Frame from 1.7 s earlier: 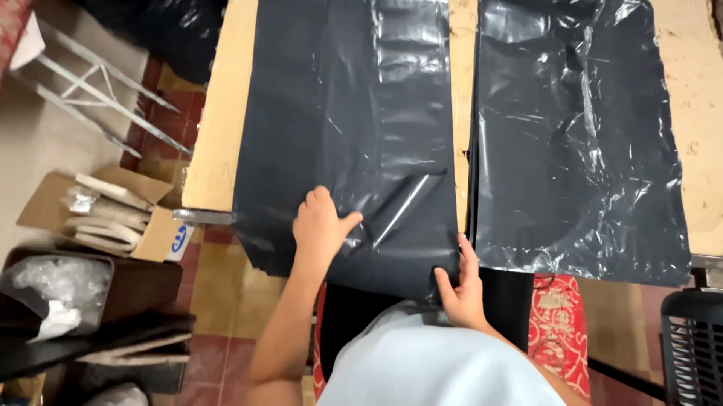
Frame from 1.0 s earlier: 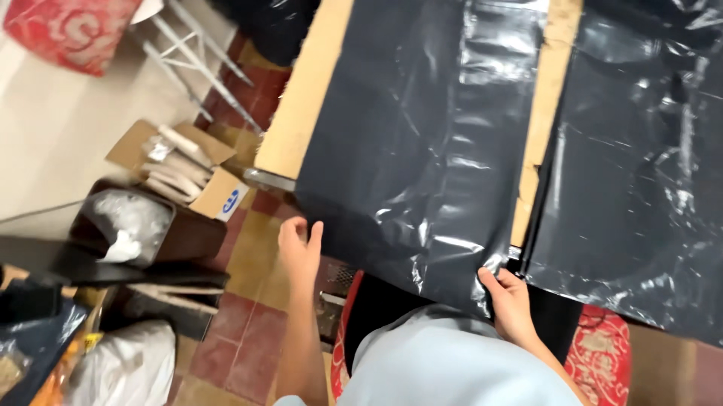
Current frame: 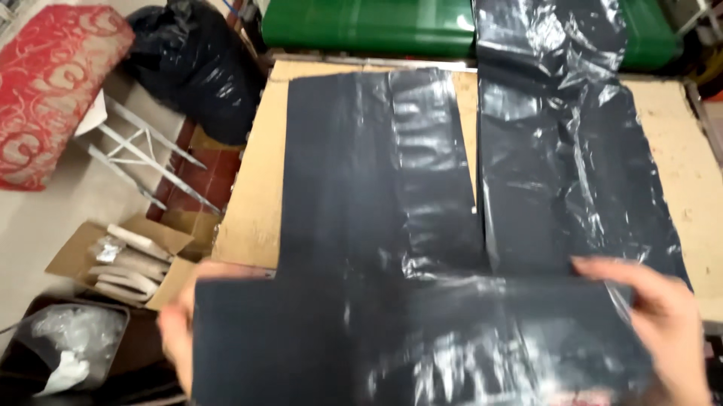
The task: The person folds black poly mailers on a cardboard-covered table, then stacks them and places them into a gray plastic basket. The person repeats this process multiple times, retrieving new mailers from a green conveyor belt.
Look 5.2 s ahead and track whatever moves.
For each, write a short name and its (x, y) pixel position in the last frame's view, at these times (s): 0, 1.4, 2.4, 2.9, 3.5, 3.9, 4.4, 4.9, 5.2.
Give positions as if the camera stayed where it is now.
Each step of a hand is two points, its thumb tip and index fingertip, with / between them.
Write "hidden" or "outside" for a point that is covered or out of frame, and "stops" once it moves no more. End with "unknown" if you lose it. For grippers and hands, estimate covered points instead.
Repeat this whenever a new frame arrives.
black poly mailer bundle: (384, 265) (390, 184) (381, 214) (367, 227) (377, 231) (292, 234) stops
black poly mailer bundle: (571, 147) (571, 147) (571, 147) (571, 147) (571, 147) (556, 204) (582, 196) (619, 206) (618, 282)
left hand: (202, 303)/(233, 284) (297, 135)/(345, 148) (361, 215)/(341, 179) (365, 305)/(339, 302) (327, 219)/(315, 227) (455, 317)/(479, 273) (449, 311)/(492, 290) (459, 320)/(482, 325) (451, 343)/(456, 337)
right hand: (601, 296)/(583, 271) (456, 143)/(454, 127) (396, 191)/(412, 157) (375, 305)/(360, 270) (443, 270)/(428, 266) (634, 303)/(690, 300) (635, 301)/(665, 304) outside outside

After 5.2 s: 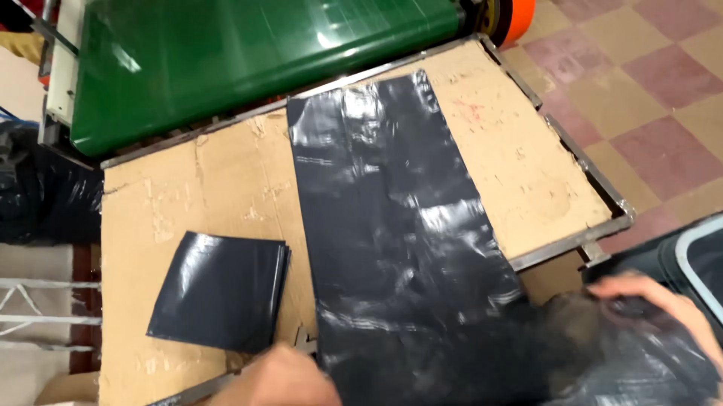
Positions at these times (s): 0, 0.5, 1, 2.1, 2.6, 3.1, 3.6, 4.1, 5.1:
black poly mailer bundle: (418, 271) (373, 197) (375, 199) (358, 199) (361, 201) (362, 203) (371, 212) (363, 235) (369, 247)
left hand: (378, 353)/(380, 345) (293, 238)/(313, 241) (316, 318)/(303, 309) (304, 309)/(289, 298) (311, 310)/(294, 296) (375, 270)/(364, 237) (377, 232)/(365, 217) (255, 201)/(296, 197) (341, 251)/(306, 223)
right hand: (696, 339)/(640, 291) (410, 104)/(411, 109) (487, 216)/(504, 227) (475, 270)/(482, 266) (489, 264)/(493, 263) (403, 220)/(399, 182) (390, 126)/(390, 101) (433, 236)/(433, 233) (408, 200)/(426, 167)

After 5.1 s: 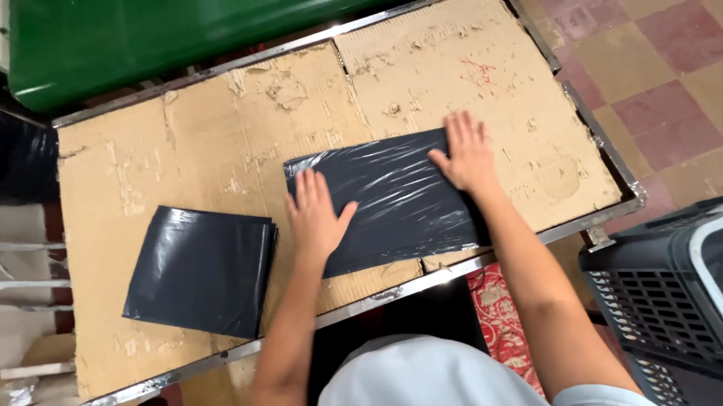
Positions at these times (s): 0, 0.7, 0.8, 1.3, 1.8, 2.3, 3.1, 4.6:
black poly mailer bundle: (201, 271) (201, 271) (201, 271) (201, 271) (201, 271) (222, 273) (220, 283) hidden
black poly mailer bundle: (386, 201) (439, 208) (456, 194) (463, 198) (419, 215) (221, 263) (225, 275) hidden
left hand: (355, 205)/(318, 175) (406, 169)/(416, 202) (384, 148)/(404, 179) (421, 186)/(389, 176) (371, 259)/(350, 265) (163, 263)/(139, 266) (189, 245)/(177, 241) (234, 179)/(233, 178)
right hand: (426, 153)/(447, 117) (467, 262)/(466, 273) (488, 235)/(481, 239) (499, 219)/(490, 225) (468, 218)/(464, 190) (258, 246)/(262, 235) (246, 372)/(222, 331) outside

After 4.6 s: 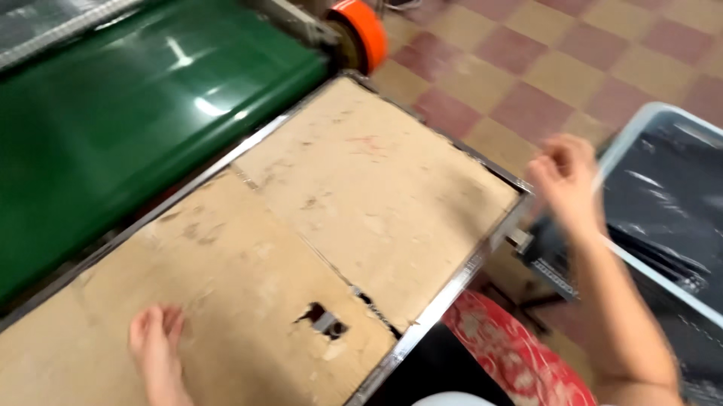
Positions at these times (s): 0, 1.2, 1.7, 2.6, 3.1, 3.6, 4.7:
black poly mailer bundle: hidden outside (114, 385) (157, 369) outside outside outside
black poly mailer bundle: hidden (177, 134) (288, 211) (276, 242) stops
left hand: (153, 308)/(153, 309) (57, 327)/(70, 322) outside (109, 326)/(88, 330) outside outside outside
right hand: (538, 166)/(542, 148) (267, 167)/(270, 172) (407, 276)/(399, 276) (252, 281)/(243, 264) outside outside (190, 326)/(210, 298)

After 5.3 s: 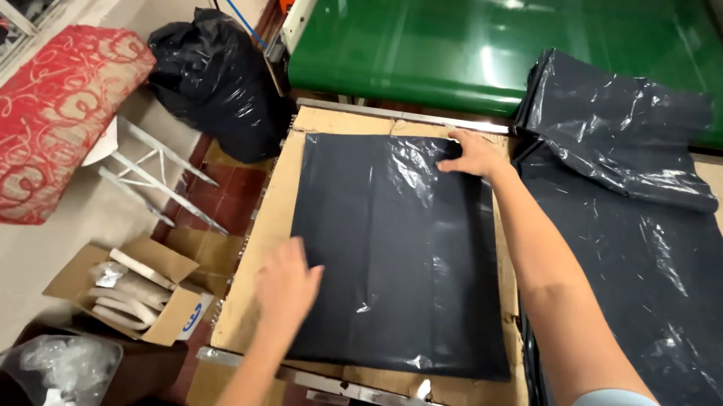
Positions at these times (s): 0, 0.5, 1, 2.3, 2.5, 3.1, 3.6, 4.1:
black poly mailer bundle: (395, 254) (403, 256) (397, 268) (396, 278) (355, 284) (325, 279) stops
black poly mailer bundle: (633, 231) (633, 231) (633, 231) (633, 231) (633, 231) (611, 293) (633, 318) (612, 362)
left hand: (322, 270)/(298, 240) (323, 189)/(376, 201) (325, 218)/(295, 201) (336, 267)/(339, 253) (309, 267)/(306, 260) (468, 387)/(499, 365) (490, 382)/(498, 372) (441, 303)/(459, 264)
right hand: (438, 169)/(450, 135) (468, 191)/(472, 177) (451, 335)/(454, 298) (427, 331)/(418, 317) (530, 353)/(519, 346) (697, 364)/(715, 324) outside outside

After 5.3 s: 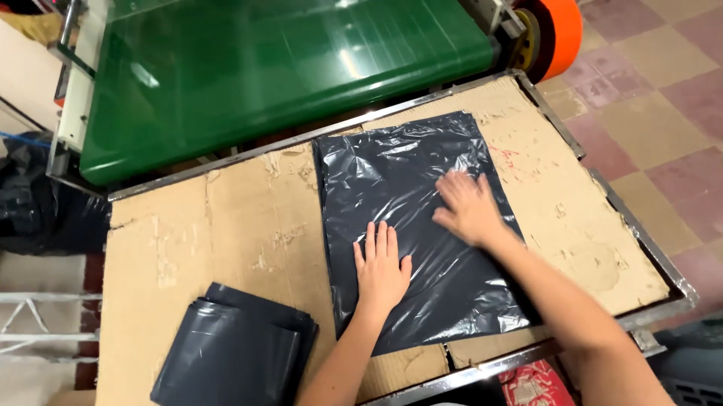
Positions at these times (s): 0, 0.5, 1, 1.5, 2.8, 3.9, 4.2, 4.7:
black poly mailer bundle: (235, 350) (235, 350) (235, 350) (235, 350) (235, 350) (247, 317) (255, 310) (482, 231)
black poly mailer bundle: (418, 231) (419, 241) (403, 276) (411, 259) (499, 245) (469, 247) (469, 247) (486, 236)
left hand: (408, 260)/(391, 231) (373, 224)/(383, 227) (315, 225)/(329, 231) (385, 228)/(369, 203) (435, 237)/(418, 243) (207, 287)/(197, 283) (209, 272)/(203, 268) (434, 184)/(421, 180)
right hand: (432, 214)/(438, 180) (445, 145)/(442, 131) (490, 300)/(482, 293) (386, 231)/(392, 212) (547, 276)/(526, 279) (289, 330)/(293, 294) (306, 325)/(338, 273) (529, 251)/(568, 234)

